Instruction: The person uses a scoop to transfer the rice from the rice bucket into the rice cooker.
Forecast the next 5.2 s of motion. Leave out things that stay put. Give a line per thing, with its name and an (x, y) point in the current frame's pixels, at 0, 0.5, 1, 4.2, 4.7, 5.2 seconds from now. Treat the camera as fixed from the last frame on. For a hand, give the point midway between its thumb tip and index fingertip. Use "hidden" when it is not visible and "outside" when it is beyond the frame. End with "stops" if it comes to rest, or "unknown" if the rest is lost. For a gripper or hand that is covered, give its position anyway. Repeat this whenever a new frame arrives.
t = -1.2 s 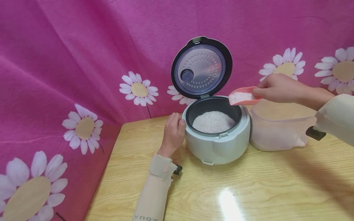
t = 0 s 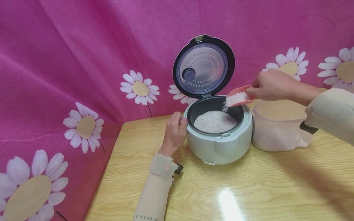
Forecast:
pink plastic rice scoop: (240, 96) (238, 95) (236, 97) hidden hidden (267, 128)

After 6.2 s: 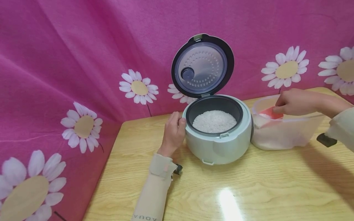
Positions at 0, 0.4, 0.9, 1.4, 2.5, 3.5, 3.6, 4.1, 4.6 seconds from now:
pink plastic rice scoop: (269, 116) (272, 113) (278, 108) (283, 99) (239, 97) (222, 115) (221, 116) (226, 109) (244, 101)
right hand: (273, 114) (279, 110) (288, 105) (291, 98) (255, 97) (234, 110) (233, 111) (240, 107) (261, 103)

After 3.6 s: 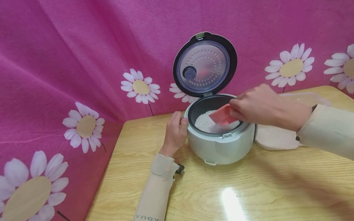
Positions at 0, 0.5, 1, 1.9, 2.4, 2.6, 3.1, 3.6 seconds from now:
pink plastic rice scoop: (223, 115) (229, 109) (247, 100) (274, 124) (272, 147) (268, 155) (266, 156) hidden
right hand: (236, 110) (243, 106) (265, 102) (294, 133) (289, 151) (284, 154) (280, 156) unknown

